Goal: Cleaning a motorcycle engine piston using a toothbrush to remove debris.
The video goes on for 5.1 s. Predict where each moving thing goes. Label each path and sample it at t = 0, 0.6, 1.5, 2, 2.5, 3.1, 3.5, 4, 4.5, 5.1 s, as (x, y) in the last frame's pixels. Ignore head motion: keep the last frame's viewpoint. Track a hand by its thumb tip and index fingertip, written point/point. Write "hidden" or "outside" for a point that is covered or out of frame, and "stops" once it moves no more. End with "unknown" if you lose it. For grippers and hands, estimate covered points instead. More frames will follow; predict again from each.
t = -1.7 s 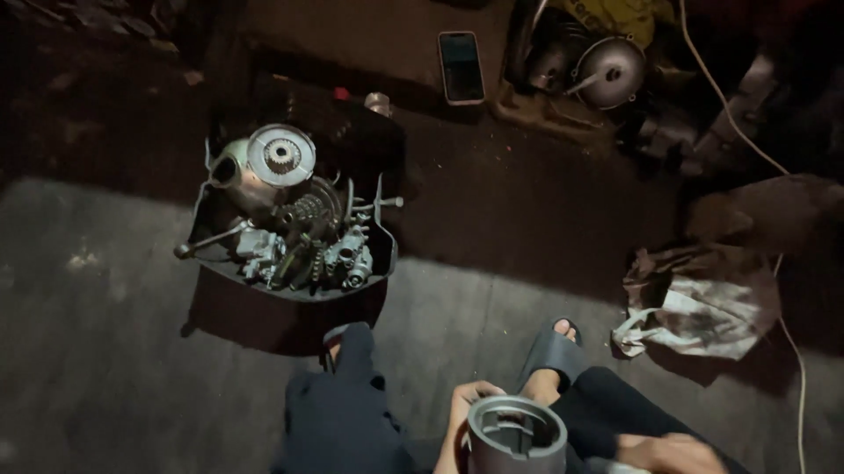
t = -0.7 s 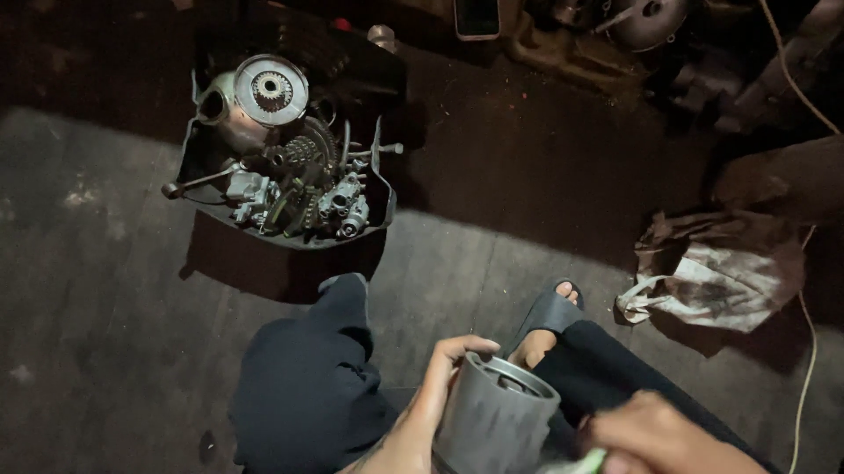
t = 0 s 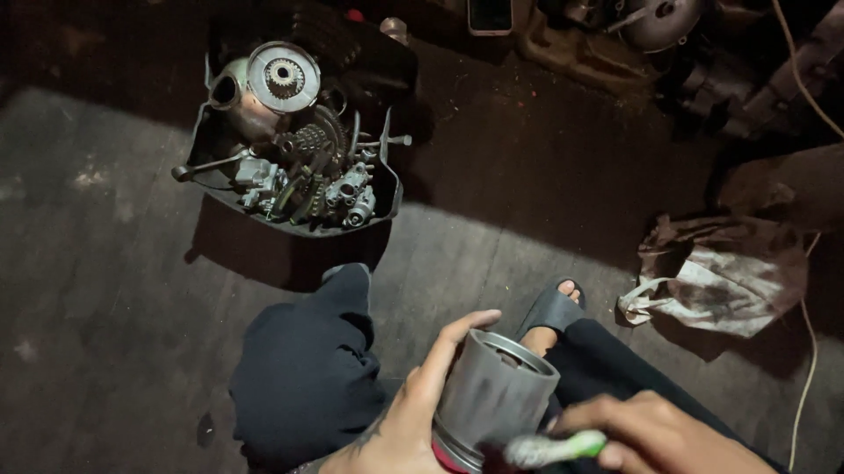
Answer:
green and white toothbrush: (580, 446) (598, 417) (603, 422) (607, 427) (593, 456) (601, 425) (590, 452) (598, 425) (600, 430) (596, 421)
left hand: (515, 463)/(490, 311) (513, 446)/(487, 307) (506, 456)/(495, 310) (505, 458)/(496, 308) (498, 473)/(499, 313) (497, 461)/(493, 312) (497, 470)/(491, 312) (502, 467)/(491, 310) (496, 466)/(499, 312) (506, 462)/(495, 312)
right hand: (599, 454)/(561, 435) (623, 433)/(594, 395) (632, 436)/(602, 396) (635, 438)/(605, 400) (601, 451)/(581, 468) (620, 435)/(594, 409) (601, 456)/(577, 452) (613, 434)/(579, 422) (608, 429)/(577, 425) (605, 425)/(600, 438)

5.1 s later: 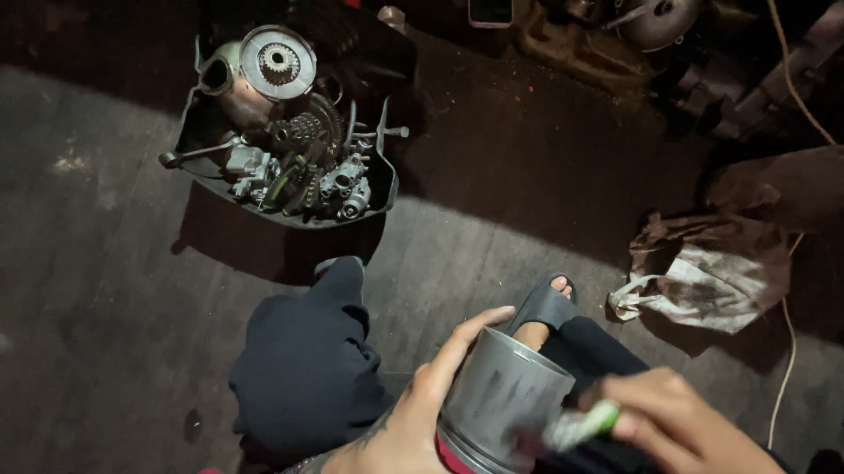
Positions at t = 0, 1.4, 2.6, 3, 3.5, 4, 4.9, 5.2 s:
gray metal piston: (504, 402) (498, 403) (501, 398) (502, 396) (523, 400) (521, 373) (497, 354) (499, 385)
green and white toothbrush: (597, 419) (604, 402) (606, 410) (588, 437) (605, 400) (646, 405) (661, 421) (682, 446)
left hand: (515, 460)/(505, 310) (515, 451)/(498, 305) (515, 445)/(499, 304) (515, 448)/(498, 300) (525, 414)/(532, 313) (478, 364)/(499, 276) (452, 331)/(519, 309) (475, 404)/(515, 315)
right hand: (607, 423)/(601, 436) (627, 420)/(589, 393) (615, 419)/(623, 426) (598, 443)/(629, 456) (631, 399)/(589, 360) (618, 438)/(671, 389) (634, 438)/(663, 435) (673, 458)/(666, 434)

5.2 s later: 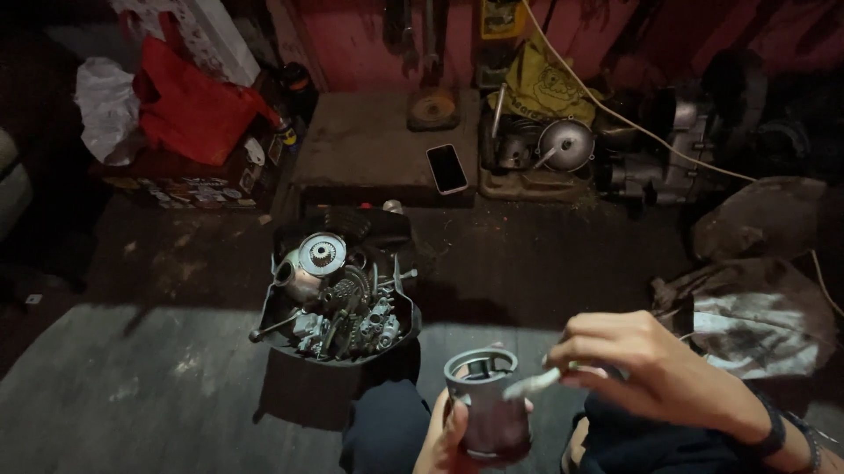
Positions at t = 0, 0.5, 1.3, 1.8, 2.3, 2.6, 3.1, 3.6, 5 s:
green and white toothbrush: (567, 371) (563, 366) (557, 365) (555, 361) (562, 354) (563, 345) (555, 353) (558, 351) (564, 356)
left hand: (459, 404)/(494, 360) (454, 402)/(493, 371) (454, 395)/(491, 363) (449, 390)/(486, 359) (459, 391)/(506, 364) (459, 394)/(503, 367) (469, 397)/(510, 372) (470, 390)/(508, 364) (476, 391)/(513, 361)
right hand: (566, 381)/(554, 367) (544, 402)/(549, 380) (532, 388)/(546, 369) (547, 383)/(534, 366) (552, 377)/(547, 363) (549, 373)/(540, 359) (531, 396)/(534, 375) (538, 396)/(538, 373) (541, 407)/(553, 382)

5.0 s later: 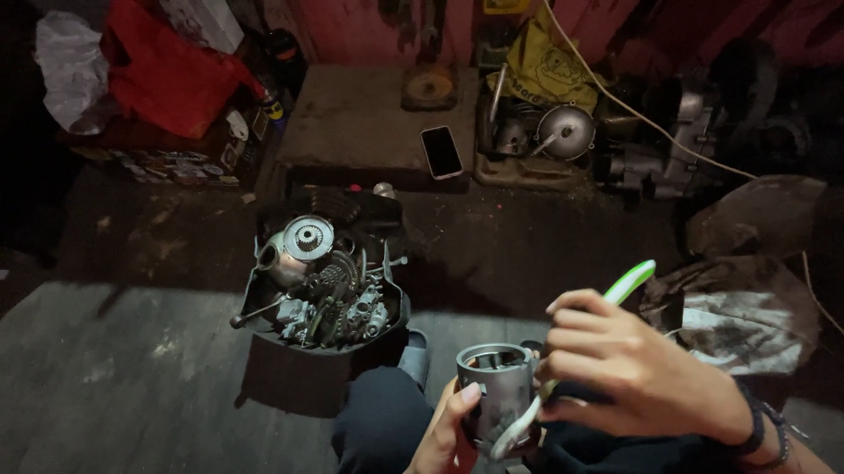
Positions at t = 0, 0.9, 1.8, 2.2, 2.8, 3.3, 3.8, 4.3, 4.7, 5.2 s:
green and white toothbrush: (568, 361) (584, 341) (581, 353) (591, 337) (579, 364) (595, 347) (573, 373) (600, 346) (586, 365) (596, 353)
right hand: (542, 413)/(556, 388) (540, 389)/(549, 359) (545, 399)/(562, 377) (552, 387)/(563, 357) (544, 414)/(554, 387) (555, 396)/(567, 366) (539, 422)/(558, 399) (559, 396)/(567, 364) (548, 419)/(563, 389) (560, 399)/(576, 375)

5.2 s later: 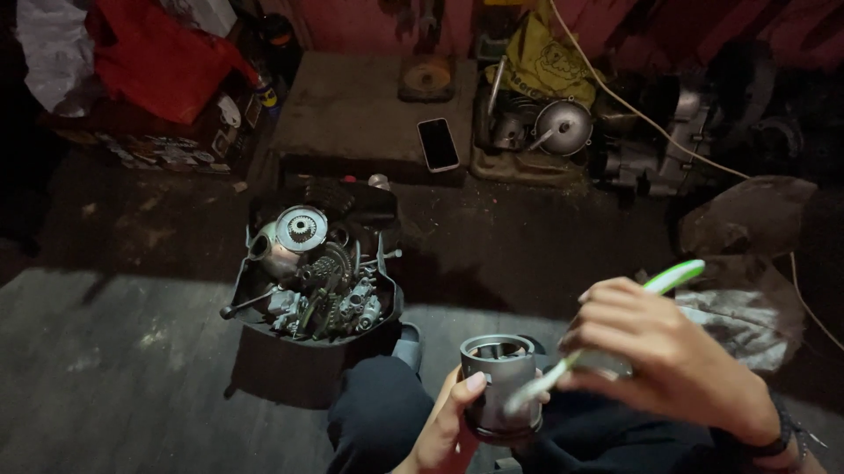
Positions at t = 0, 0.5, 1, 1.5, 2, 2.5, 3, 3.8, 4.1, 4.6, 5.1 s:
gray metal piston: (501, 388) (501, 389) (501, 389) (500, 395) (518, 459) outside (490, 431) hidden hidden hidden (460, 397)
green and white toothbrush: (596, 340) (591, 371) (600, 365) (603, 335) (664, 326) (601, 306) (543, 401) (539, 398) (545, 403) (523, 257) (492, 296)
left hand: (475, 375)/(520, 354) (477, 379)/(517, 358) (476, 377)/(521, 364) (476, 382)/(523, 360) (486, 434)/(545, 420) (489, 465)/(557, 454) (463, 400)/(525, 395) unknown
right hand: (559, 385)/(576, 361) (559, 409)/(578, 387) (561, 395)/(579, 374) (564, 362)/(590, 345) (605, 340)/(638, 335) (596, 321)/(604, 330) (497, 362)/(501, 360) (476, 461)/(487, 444) (492, 467)/(504, 446) (508, 273)/(514, 263) (459, 358)/(483, 320)

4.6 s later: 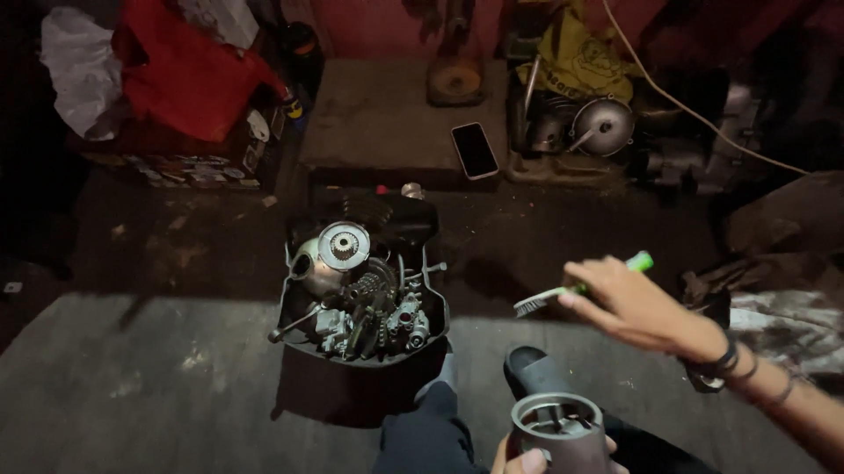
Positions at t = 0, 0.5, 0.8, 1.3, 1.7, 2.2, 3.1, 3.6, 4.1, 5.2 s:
gray metal piston: hidden (520, 434) (512, 435) (533, 441) (531, 443) (524, 442) (505, 438) (545, 462) (549, 461) (550, 473)
green and white toothbrush: (582, 286) (589, 356) (585, 372) (628, 351) (616, 373) (603, 379) (606, 449) (635, 374) (641, 460) (650, 461)
right hand: (567, 303)/(571, 291) (559, 428)/(578, 381) (549, 447)/(572, 392) (591, 428)/(609, 378) (586, 441)/(604, 396) (571, 448)/(591, 391) (619, 458)/(611, 435) (652, 396)/(634, 368) outside/(644, 451) outside/(660, 471)

